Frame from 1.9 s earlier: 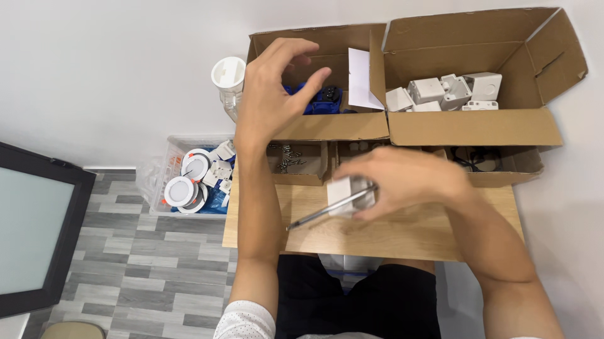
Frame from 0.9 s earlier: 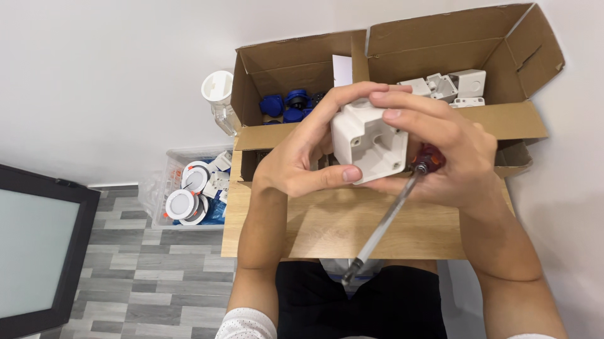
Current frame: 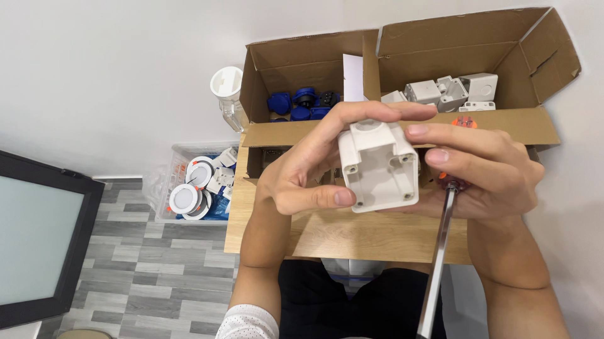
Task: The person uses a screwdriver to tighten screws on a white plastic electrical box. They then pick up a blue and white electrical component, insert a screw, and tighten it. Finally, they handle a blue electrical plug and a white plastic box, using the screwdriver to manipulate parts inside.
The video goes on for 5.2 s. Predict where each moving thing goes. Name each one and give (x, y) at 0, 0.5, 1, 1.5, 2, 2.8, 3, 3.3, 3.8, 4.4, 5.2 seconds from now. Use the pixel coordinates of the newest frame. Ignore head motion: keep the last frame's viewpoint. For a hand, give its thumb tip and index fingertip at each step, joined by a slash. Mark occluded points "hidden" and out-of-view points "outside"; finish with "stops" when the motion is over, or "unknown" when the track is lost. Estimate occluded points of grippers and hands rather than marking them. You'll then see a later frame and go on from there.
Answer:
white plastic electrical box: (379, 166) (374, 163) (368, 162) (364, 159) (362, 150) (363, 160) (363, 154) (362, 155) (365, 151) (367, 149) (354, 230)
orange and red screwdriver handle: (458, 155) (456, 156) (471, 141) (465, 140) (466, 142) (468, 144) (471, 141) (474, 143) (483, 143) (486, 140) (505, 167)
metal screwdriver shaft: (437, 262) (398, 258) (369, 246) (369, 243) (349, 222) (361, 251) (356, 235) (355, 237) (353, 233) (357, 233) (423, 267)
left hand: (352, 197)/(395, 119) (376, 208)/(369, 130) (389, 194)/(358, 148) (386, 192)/(358, 144) (381, 180)/(357, 140) (383, 196)/(356, 143) (384, 192)/(358, 135) (380, 193)/(355, 134) (380, 190)/(355, 130) (386, 190)/(357, 125) (364, 255)/(348, 214)
right hand: (404, 198)/(436, 157) (386, 190)/(414, 153) (383, 181)/(401, 157) (375, 175)/(393, 152) (375, 164)/(382, 147) (375, 179)/(387, 158) (373, 183)/(390, 148) (375, 179)/(387, 146) (388, 162)/(384, 146) (379, 167)/(387, 145) (519, 167)/(492, 162)

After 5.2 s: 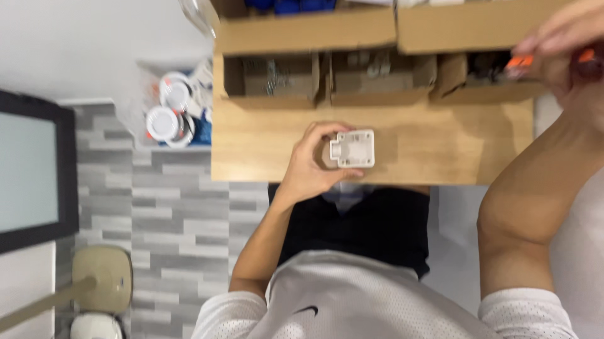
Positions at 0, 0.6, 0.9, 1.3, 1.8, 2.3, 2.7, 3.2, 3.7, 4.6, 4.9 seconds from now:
white plastic electrical box: (354, 149) (337, 150) (337, 150) (337, 150) (341, 150) (335, 132) (342, 131) (341, 129) (342, 129) (338, 129) (336, 128)
orange and red screwdriver handle: (552, 64) (386, 211) (356, 223) (320, 218) (331, 195) (329, 186) (335, 191) (336, 191) (339, 191) (337, 187) (335, 186)
metal screwdriver shaft: (434, 188) (467, 205) (439, 227) (499, 225) (390, 210) (368, 195) (368, 194) (366, 195) (366, 193) stops
left hand: (363, 175)/(347, 131) (357, 186)/(334, 149) (370, 239)/(365, 201) (337, 221)/(324, 211) (358, 191)/(334, 185) (339, 173)/(332, 185) (344, 171)/(337, 188) (341, 171)/(339, 187) (344, 172)/(341, 186) (341, 172)/(340, 184) (339, 170)/(338, 184)
right hand: (574, 63)/(534, 58) (454, 212)/(395, 214) (371, 225)/(350, 221) (525, 240)/(492, 221) (365, 192)/(373, 191) (356, 182)/(361, 180) (358, 181)/(365, 183) (357, 180)/(364, 185) (358, 178)/(365, 182) stops

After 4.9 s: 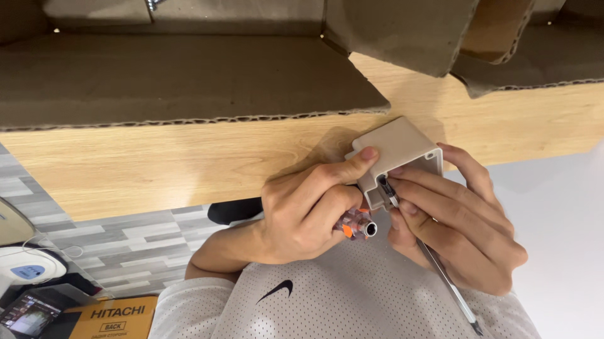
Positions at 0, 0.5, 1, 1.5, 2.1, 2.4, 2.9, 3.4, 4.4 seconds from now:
white plastic electrical box: (396, 158) (397, 166) (417, 174) (444, 178) (453, 176) (452, 171) (446, 174) (448, 180) (452, 184)
metal screwdriver shaft: (430, 255) (435, 255) (442, 254) (454, 259) (464, 262) (461, 260) (461, 261) (460, 263) (456, 261)
left hand: (363, 198)/(349, 201) (359, 196)/(349, 197) (362, 194)/(352, 197) (369, 193)/(352, 199) (374, 193)/(356, 199) (383, 200)/(358, 198) (375, 195)/(357, 199) (382, 199)/(356, 197) (385, 200)/(357, 195)
right hand: (389, 210)/(402, 213) (395, 205)/(403, 211) (396, 209)/(408, 211) (403, 211)/(414, 210) stops

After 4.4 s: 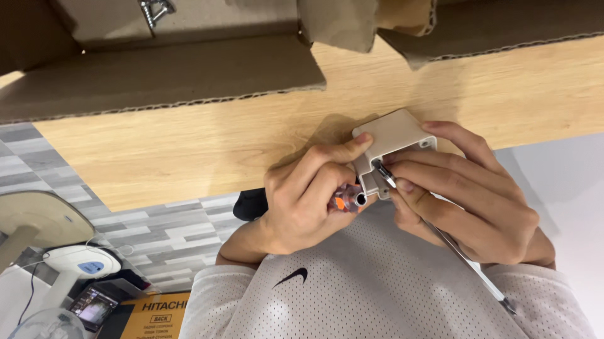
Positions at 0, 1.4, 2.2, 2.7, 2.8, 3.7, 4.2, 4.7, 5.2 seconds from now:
metal screwdriver shaft: (444, 237) (464, 240) (459, 236) (479, 243) (480, 243) (486, 241) (481, 239) (477, 238) (434, 253)
left hand: (371, 181)/(348, 179) (369, 186)/(347, 180) (365, 185)/(345, 183) (358, 178)/(346, 186) (359, 179)/(346, 187) (358, 179)/(347, 186) (358, 179)/(347, 187) (369, 185)/(347, 186) (377, 188)/(346, 189)
right hand: (390, 190)/(405, 192) (394, 193)/(413, 196) (392, 194)/(404, 187) (401, 194)/(414, 188) (403, 196)/(418, 190) (399, 194)/(409, 185) (399, 193)/(414, 184) (402, 191)/(417, 187) (388, 194)/(398, 199)

